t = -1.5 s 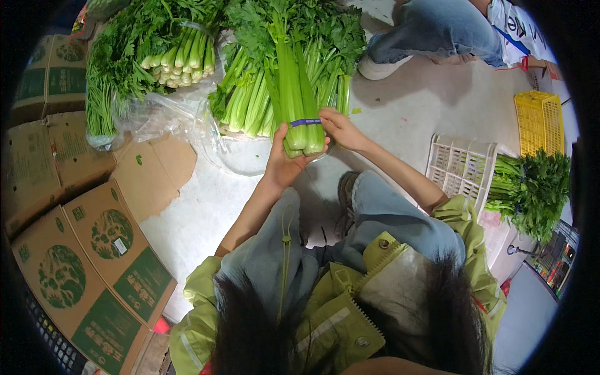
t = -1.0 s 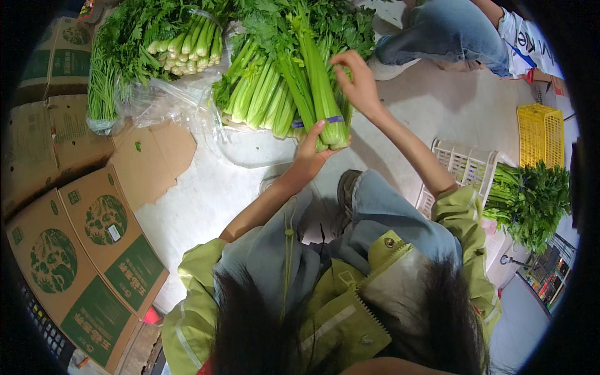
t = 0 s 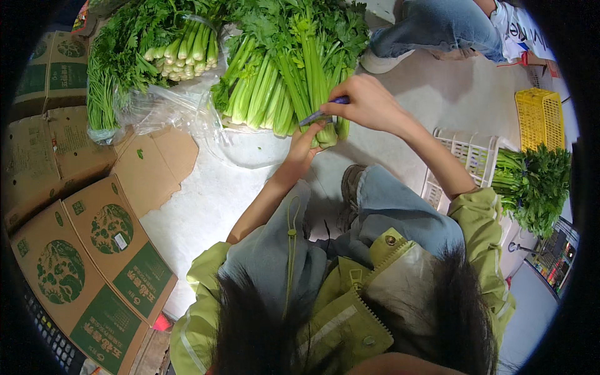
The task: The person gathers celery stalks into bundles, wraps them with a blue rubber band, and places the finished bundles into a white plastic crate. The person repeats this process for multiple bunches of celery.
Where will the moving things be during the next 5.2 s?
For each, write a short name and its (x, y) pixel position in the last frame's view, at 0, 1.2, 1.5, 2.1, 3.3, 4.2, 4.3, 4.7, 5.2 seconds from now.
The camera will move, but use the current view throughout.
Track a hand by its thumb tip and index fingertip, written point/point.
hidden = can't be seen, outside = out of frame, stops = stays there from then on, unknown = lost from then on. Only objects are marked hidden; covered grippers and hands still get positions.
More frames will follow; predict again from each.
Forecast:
leafy celery bundle: (309, 75) (301, 80) (299, 78) (296, 79) (312, 79) (302, 80) (300, 80) (294, 83) (294, 83)
roll of blue tape: (333, 104) (329, 116) (341, 107) hidden (345, 106) (330, 115) (330, 115) (330, 115) (340, 127)
left hand: (319, 122)/(323, 116) (284, 118)/(316, 118) (281, 117)/(313, 119) (281, 119)/(314, 120) (316, 126)/(327, 122) (300, 121)/(318, 122) (298, 119)/(316, 121) (297, 116)/(320, 122) (289, 116)/(307, 118)
right hand: (325, 112)/(335, 109) (332, 117)/(324, 116) (345, 108)/(337, 105) (317, 121)/(310, 121) (332, 114)/(339, 110) (291, 72)/(305, 52) (290, 73)/(302, 50) (285, 78)/(297, 53) (331, 101)/(333, 117)

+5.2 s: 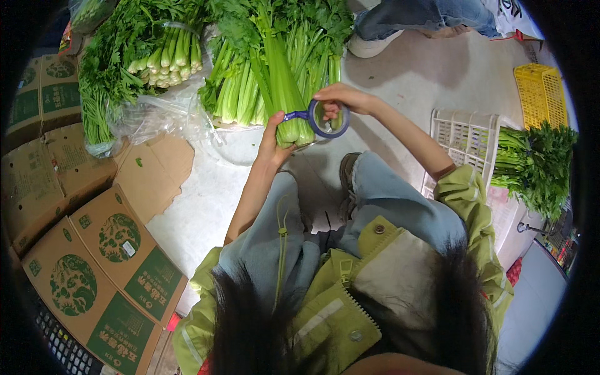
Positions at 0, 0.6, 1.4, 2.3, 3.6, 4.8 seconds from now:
leafy celery bundle: (279, 77) (282, 77) (274, 79) (256, 68) (242, 92) (251, 85)
roll of blue tape: (328, 117) (321, 117) (361, 146) (407, 114) (407, 114) (315, 65)
left hand: (276, 111)/(297, 110) (283, 114)/(300, 116) (252, 141)/(283, 141) (300, 163)/(280, 138) (243, 117)/(246, 105) (249, 98)/(254, 90)
right hand: (317, 91)/(323, 107) (306, 116)/(320, 125) (361, 141)/(366, 150) (249, 74)/(270, 48) (338, 123)/(339, 114) (310, 78)/(311, 70)

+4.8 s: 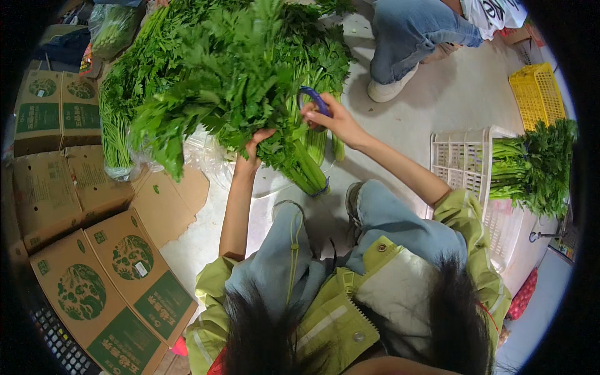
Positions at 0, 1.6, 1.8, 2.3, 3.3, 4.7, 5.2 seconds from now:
leafy celery bundle: (261, 122) (286, 124) (282, 125) (269, 126) (289, 123) hidden hidden
roll of blue tape: (313, 103) (303, 123) (314, 111) (319, 130) (319, 122) (328, 94) (328, 94)
left hand: (260, 134)/(264, 126) (278, 118)/(274, 109) (267, 120)/(266, 109) (264, 125)/(262, 115) (280, 125)/(281, 113) unknown
right hand: (311, 114)/(312, 108) (297, 132)/(314, 126) (310, 122)/(326, 116) (331, 118)/(332, 133) (318, 119)/(316, 106) (372, 90)/(365, 95) (378, 91)/(371, 95)

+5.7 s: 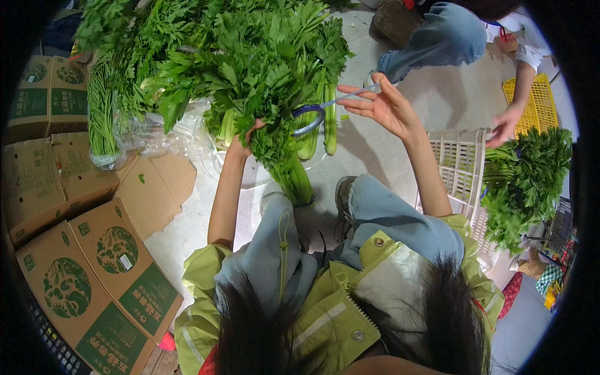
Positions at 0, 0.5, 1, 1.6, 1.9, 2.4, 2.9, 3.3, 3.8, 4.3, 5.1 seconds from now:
leafy celery bundle: hidden hidden (297, 92) (294, 82) (292, 96) (295, 87) (293, 88) (280, 97) (285, 111) (289, 116) (301, 90)
roll of blue tape: (307, 120) (307, 120) (307, 120) (307, 120) (307, 120) (307, 120) (307, 120) (307, 120) (338, 101) hidden hidden
right hand: (384, 78)/(375, 81) (376, 78)/(366, 81) (288, 116)/(288, 110) (278, 126)/(275, 112) (294, 126)/(295, 103) (273, 133)/(248, 112) (262, 141)/(246, 126) (297, 122)/(292, 112) (335, 106)/(337, 106) (304, 106)/(291, 98) (250, 141)/(251, 131)

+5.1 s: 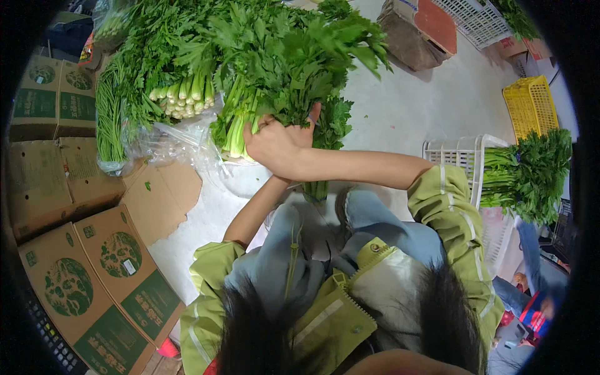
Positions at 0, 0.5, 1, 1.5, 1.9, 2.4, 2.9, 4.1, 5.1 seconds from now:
leafy celery bundle: (305, 103) (295, 114) (304, 120) (302, 120) (308, 113) (303, 121) (304, 119) (290, 128) (543, 163)
roll of blue tape: hidden (357, 114) (292, 129) (255, 140) (261, 145) (341, 115) (339, 119) (422, 153) (365, 145)
left hand: (305, 123)/(299, 112) (291, 121)/(288, 112) (296, 134)/(297, 125) (295, 143)/(296, 132) (302, 143)/(304, 132) (309, 138)/(301, 122) (312, 139)/(304, 122) (285, 164)/(286, 144) unknown
right hand: (256, 151)/(257, 142) (345, 115)/(365, 122) (312, 115)/(306, 101) (317, 104)/(315, 100) (265, 179)/(255, 155) (338, 129)/(339, 121) (328, 130)/(333, 125) (411, 146)/(413, 144) (510, 153)/(512, 140)

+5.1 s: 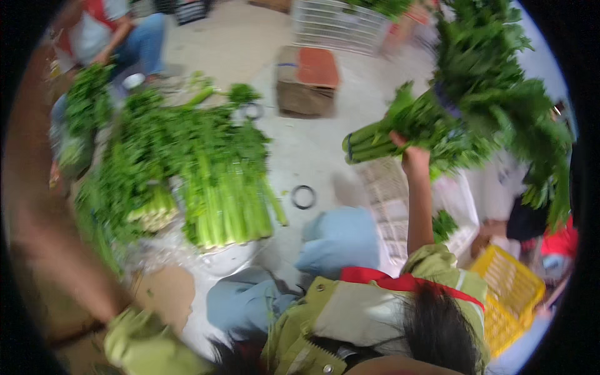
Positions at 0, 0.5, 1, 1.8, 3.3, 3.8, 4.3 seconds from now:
leafy celery bundle: (445, 117) (496, 192) (455, 174) (431, 190) stops
bunch of celery stalks: hidden hidden (254, 191) (254, 191) (254, 191) (227, 180) (219, 196)
left hand: (190, 108)/(179, 44) (233, 229)/(224, 201) (239, 228)/(230, 206) (268, 292)/(263, 277) (229, 232)/(204, 221) (265, 237)/(250, 214) (231, 226)/(247, 216)
right hand: (400, 139)/(402, 126) (479, 185)/(481, 187) (442, 180)/(447, 189) (387, 232)/(381, 174) (262, 195)/(271, 179) (216, 163)/(207, 172) (259, 189)/(267, 175)

